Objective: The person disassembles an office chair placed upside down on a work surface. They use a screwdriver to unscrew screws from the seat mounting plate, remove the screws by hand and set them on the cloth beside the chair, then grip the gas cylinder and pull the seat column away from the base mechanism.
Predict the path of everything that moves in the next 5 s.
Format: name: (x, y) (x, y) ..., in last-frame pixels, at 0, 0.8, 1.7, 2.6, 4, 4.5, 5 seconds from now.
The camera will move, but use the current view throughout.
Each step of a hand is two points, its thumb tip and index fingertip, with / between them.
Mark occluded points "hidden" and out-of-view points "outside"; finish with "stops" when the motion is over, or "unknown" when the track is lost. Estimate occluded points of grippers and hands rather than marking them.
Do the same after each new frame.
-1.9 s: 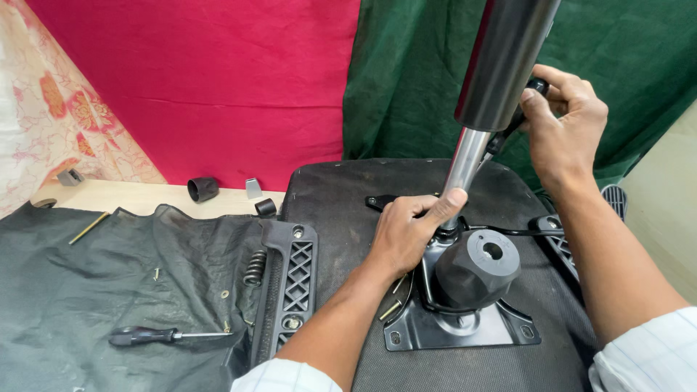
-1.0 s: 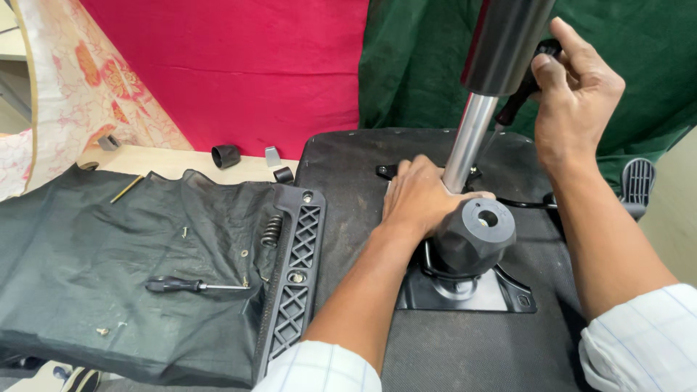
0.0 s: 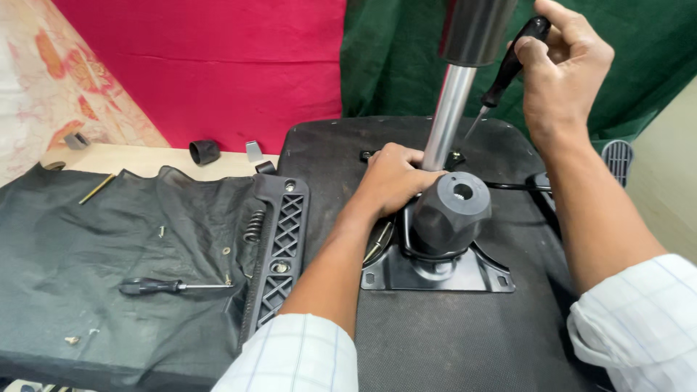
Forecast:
right hand: (522, 49)/(537, 14) (497, 42)/outside (496, 27)/outside (519, 24)/(523, 2) (512, 35)/(529, 2) (513, 35)/outside (519, 26)/(520, 2)

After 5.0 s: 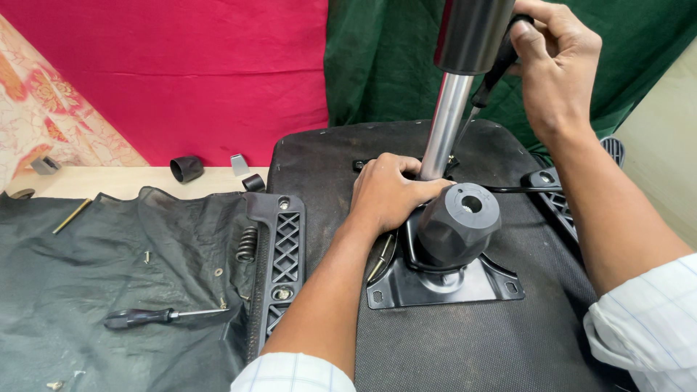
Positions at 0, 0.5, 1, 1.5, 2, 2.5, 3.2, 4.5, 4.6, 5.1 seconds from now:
right hand: (511, 33)/(510, 9) (490, 31)/(504, 9) (492, 37)/(502, 11) (499, 31)/(499, 7) (506, 33)/(506, 5) (500, 31)/(500, 8) (499, 29)/(505, 2) (523, 22)/(518, 13) (523, 18)/(518, 16) (512, 24)/(510, 11)

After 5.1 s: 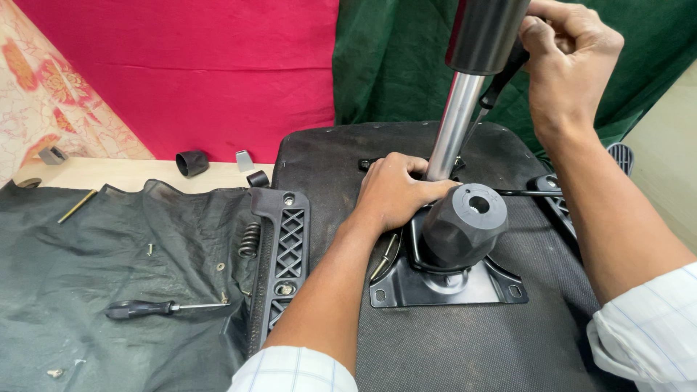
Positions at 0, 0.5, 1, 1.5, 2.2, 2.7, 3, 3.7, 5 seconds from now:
right hand: (526, 24)/(524, 11) (523, 17)/(526, 9) (508, 27)/(518, 11) (507, 23)/outside (522, 32)/(531, 4) (519, 31)/(531, 5) (518, 31)/(526, 2) (518, 24)/(524, 1) (504, 25)/(518, 1)

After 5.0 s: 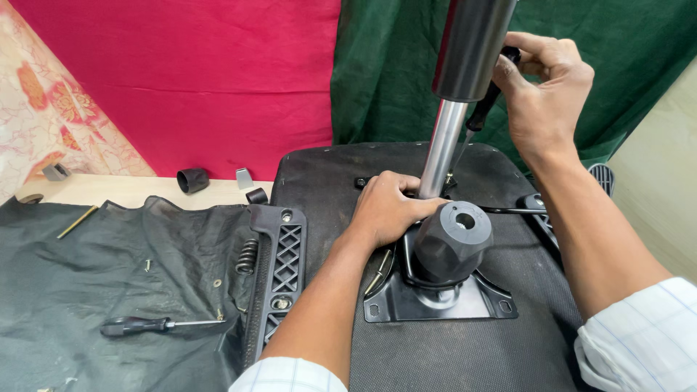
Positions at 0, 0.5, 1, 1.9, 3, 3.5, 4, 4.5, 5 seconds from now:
right hand: (491, 58)/(502, 36) (496, 64)/(502, 39) (509, 56)/(508, 40) (498, 66)/(499, 46) (506, 62)/(504, 40) (485, 64)/(500, 36) (502, 58)/(519, 31) (511, 65)/(520, 38) (514, 60)/(517, 35)

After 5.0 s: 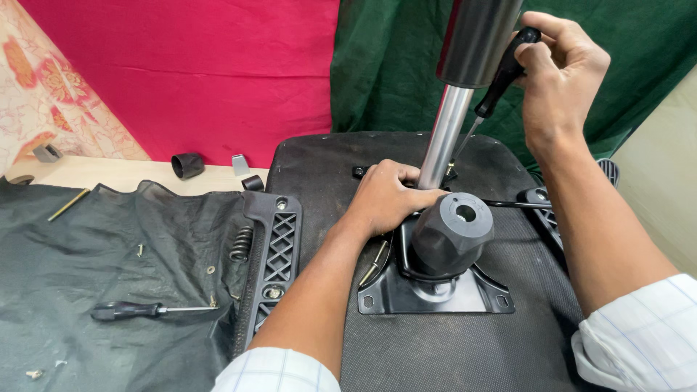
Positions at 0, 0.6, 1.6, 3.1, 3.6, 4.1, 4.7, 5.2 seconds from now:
right hand: (519, 46)/(522, 18) (504, 39)/(522, 15) (502, 48)/(519, 28) (526, 40)/(527, 23) (520, 42)/(525, 23) (510, 41)/(525, 24) (516, 41)/(520, 15) (522, 44)/(526, 18)

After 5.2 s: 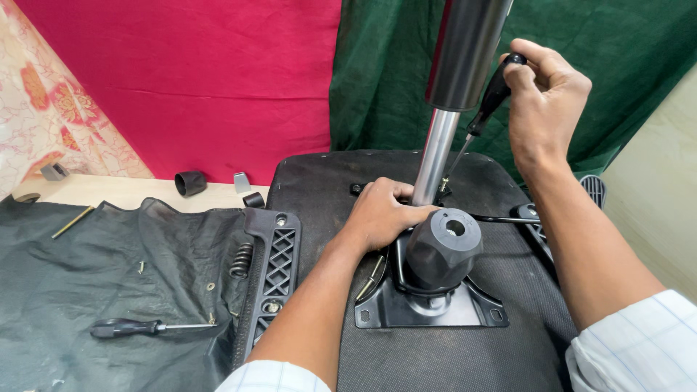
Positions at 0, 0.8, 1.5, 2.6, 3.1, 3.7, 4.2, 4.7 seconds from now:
right hand: (509, 69)/(512, 46) (504, 67)/(506, 44) (509, 71)/(516, 43) (474, 71)/(490, 46) (494, 61)/(507, 47) (501, 67)/(510, 46) (495, 73)/(499, 49) (489, 62)/(503, 45)

